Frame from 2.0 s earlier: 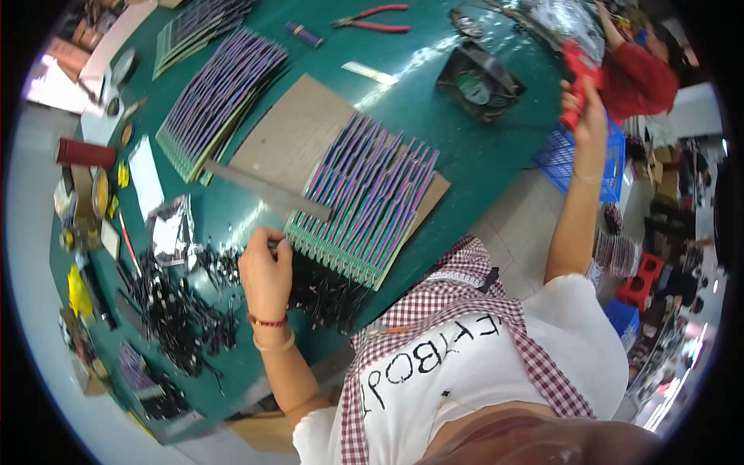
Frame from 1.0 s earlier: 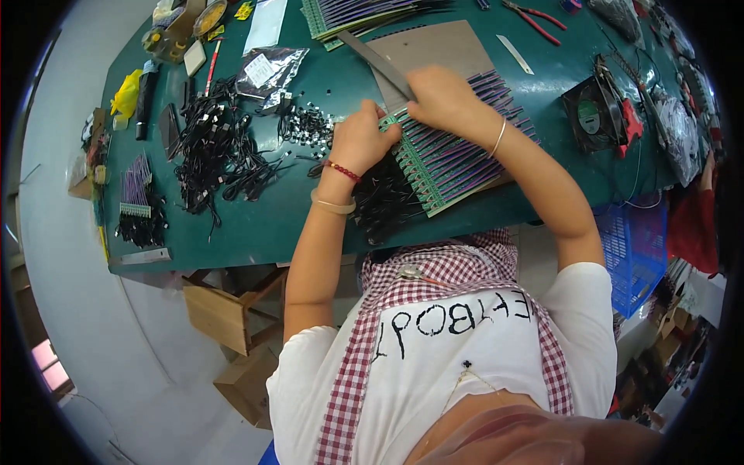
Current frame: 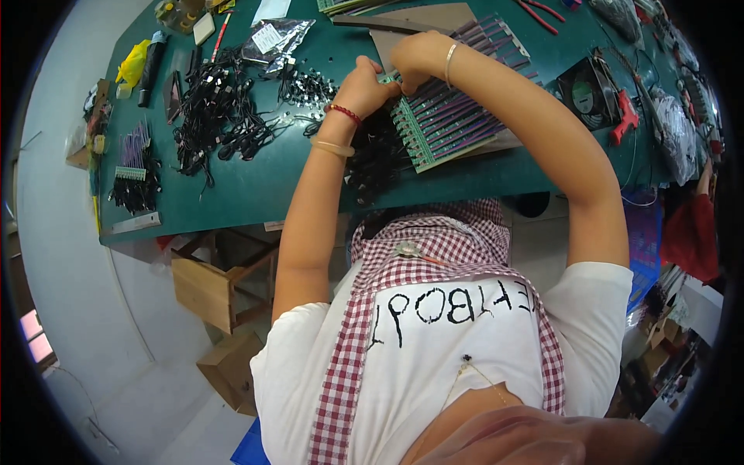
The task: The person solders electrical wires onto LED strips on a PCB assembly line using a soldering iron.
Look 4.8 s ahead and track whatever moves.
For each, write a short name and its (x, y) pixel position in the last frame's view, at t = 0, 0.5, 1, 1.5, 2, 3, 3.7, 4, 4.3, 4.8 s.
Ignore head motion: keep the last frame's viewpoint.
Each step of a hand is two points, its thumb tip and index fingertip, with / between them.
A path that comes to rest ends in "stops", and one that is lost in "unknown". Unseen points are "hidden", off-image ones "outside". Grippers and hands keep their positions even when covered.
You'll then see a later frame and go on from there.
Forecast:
long flat metal bar: (389, 23) (389, 23) (389, 23) (389, 23) (389, 23) (389, 23) (389, 23) (401, 23) (388, 23) (376, 56)
green PCB panel with purple wires and black cables: (432, 119) (403, 107) (108, 166) (113, 143) (129, 103) (82, 181) (140, 148) (133, 158) stops
green PCB panel with purple wires: (502, 52) (502, 52) (502, 52) (502, 52) (502, 52) (502, 52) (502, 52) (502, 52) (502, 52) (453, 102)
coiled black cable: hidden hidden hidden hidden (209, 116) (288, 129) hidden hidden hidden hidden
left hand: (401, 88)/(373, 70) (373, 73)/(354, 65) (107, 176)/(114, 167) (96, 173)/(101, 168) (123, 138)/(132, 117) (80, 197)/(81, 196) (155, 167)/(144, 157) (147, 112)/(135, 108) (481, 184)/(489, 127) (432, 164)/(460, 139)
right hand: (412, 92)/(408, 69) (389, 50)/(400, 52) (405, 73)/(408, 66) (352, 90)/(349, 80) (204, 106)/(199, 114) (291, 114)/(285, 110) (322, 144)/(303, 124) (462, 37)/(459, 23) (420, 32)/(425, 19) (388, 68)/(395, 60)

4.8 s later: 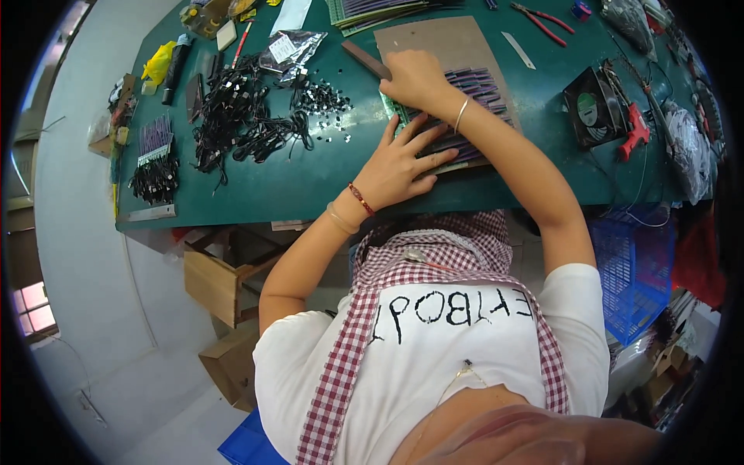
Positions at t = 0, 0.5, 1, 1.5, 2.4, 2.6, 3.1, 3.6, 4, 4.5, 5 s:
red soldering gun: (636, 128) (636, 128) (636, 128) (636, 128) (636, 128) (636, 127) (677, 177) (507, 106) (478, 107) (452, 114) (448, 116)
long flat metal bar: (381, 71) (397, 52) (405, 65) stops
tiny black component: hidden hidden hidden hidden hidden hidden (425, 113) (461, 147) (426, 148) (388, 105) (389, 105)
left hand: (430, 176)/(457, 152) (430, 179)/(450, 150) (405, 147)/(389, 120) (402, 142)/(394, 127) (342, 76)/(330, 74) (335, 73)/(329, 72) (415, 94)/(421, 95) (454, 152)/(450, 128) (418, 142)/(418, 146) (384, 101)/(382, 107) (385, 103)/(383, 107)
right hand: (393, 82)/(400, 75) (404, 74)/(421, 70) (460, 165)/(465, 122) (458, 166)/(459, 127) (636, 168)/(637, 165) (623, 140)/(633, 154) (650, 175)/(659, 167) (468, 152)/(476, 130) (454, 156)/(458, 138) (455, 166)/(455, 171) (448, 173)/(452, 167)

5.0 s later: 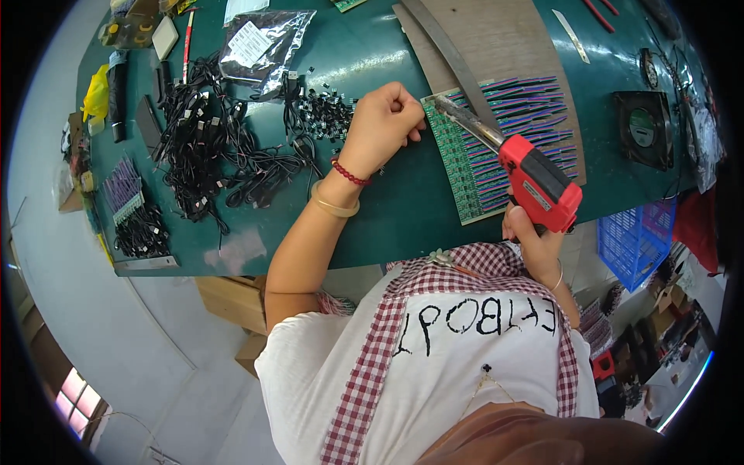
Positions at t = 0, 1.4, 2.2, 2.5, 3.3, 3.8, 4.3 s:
red soldering gun: (538, 180) (547, 177) (589, 182) (600, 185) (548, 173) (566, 176) (553, 176)
tiny black component: hidden hidden hidden hidden (497, 211) (425, 122) (426, 118)
right hand: (510, 210)/(510, 197) (520, 206)/(516, 181) (563, 203)/(553, 177) (574, 206)/(562, 177) (497, 218)/(505, 173) (541, 203)/(531, 175) (529, 205)/(522, 184)

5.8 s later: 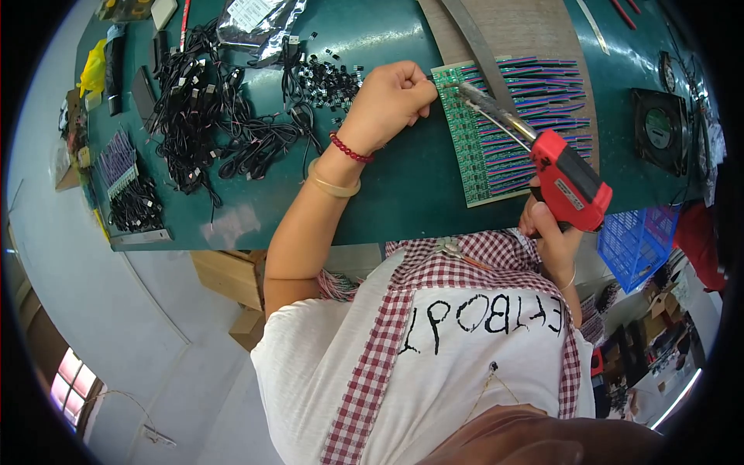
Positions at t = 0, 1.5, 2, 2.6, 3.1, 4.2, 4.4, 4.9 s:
red soldering gun: (568, 178) (618, 180) (588, 162) (592, 174) (564, 179) (558, 184) stops
tiny black component: hidden hidden (517, 190) (440, 119) (435, 99) stops
left hand: (432, 90)/(427, 97) (368, 64)/(362, 60) (508, 189)/(510, 179) (434, 117)/(435, 122) (431, 97)/(425, 107) stops
right hand: (534, 204)/(536, 181) (573, 205)/(574, 166) (519, 196)/(543, 145) (544, 195)/(553, 157) (534, 207)/(532, 176) (522, 212)/(526, 196) (522, 216)/(526, 197) (525, 212)/(532, 188)

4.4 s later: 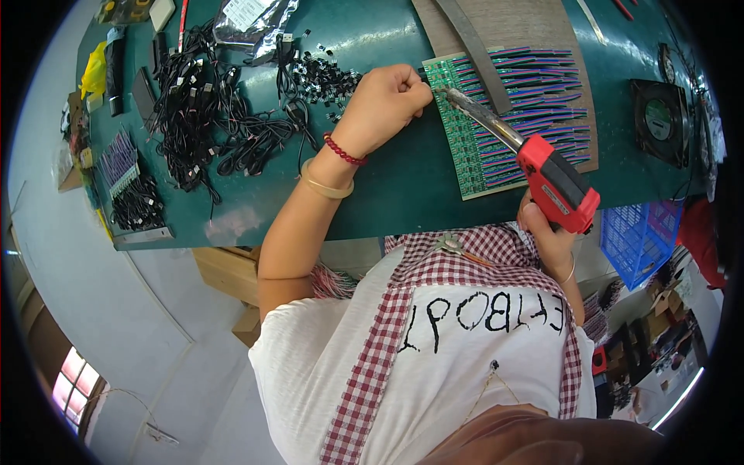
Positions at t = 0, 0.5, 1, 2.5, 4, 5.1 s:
red soldering gun: (556, 181) (559, 177) (569, 181) hidden (575, 170) (555, 186)
left hand: (425, 93)/(418, 102) (426, 91)/(418, 101) (424, 93)/(418, 103) (347, 130)/(345, 121) (429, 101)/(424, 116) (432, 98)/(424, 108)
right hand: (521, 210)/(524, 190) (524, 205)/(530, 181) (534, 207)/(536, 176) (705, 161)/(701, 158) (543, 196)/(542, 170) (520, 213)/(523, 195)

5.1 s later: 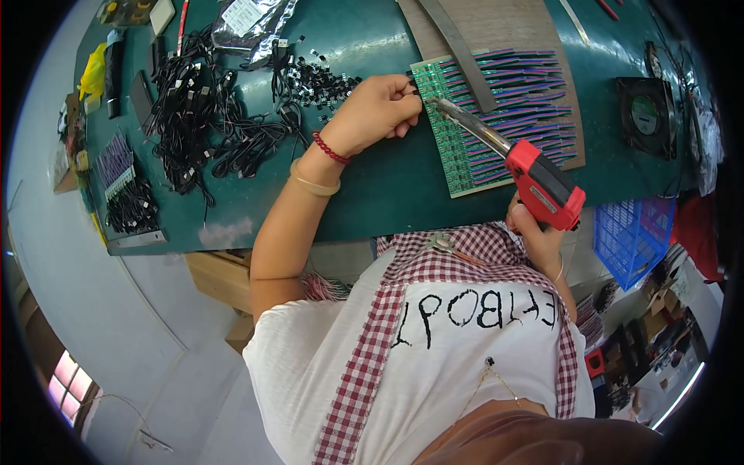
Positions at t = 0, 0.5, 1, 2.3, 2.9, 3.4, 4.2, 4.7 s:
red soldering gun: (543, 184) (547, 179) (557, 184) (593, 187) (551, 157) (530, 151) (513, 148) (552, 181)
tiny black component: hidden hidden hidden hidden (499, 194) (496, 188) (477, 186) (421, 115)
left hand: (421, 101)/(413, 110) (421, 102)/(415, 110) (421, 102)/(415, 110) (347, 90)/(342, 85) (486, 185)/(488, 175) (486, 180)/(487, 172) (471, 187)/(464, 188) (417, 113)/(414, 122)
right hand: (509, 211)/(512, 193) (513, 204)/(516, 187) (524, 209)/(526, 178) (562, 205)/(559, 176) (513, 201)/(518, 180) (506, 194)/(513, 169) (488, 190)/(495, 166) (523, 210)/(522, 192)

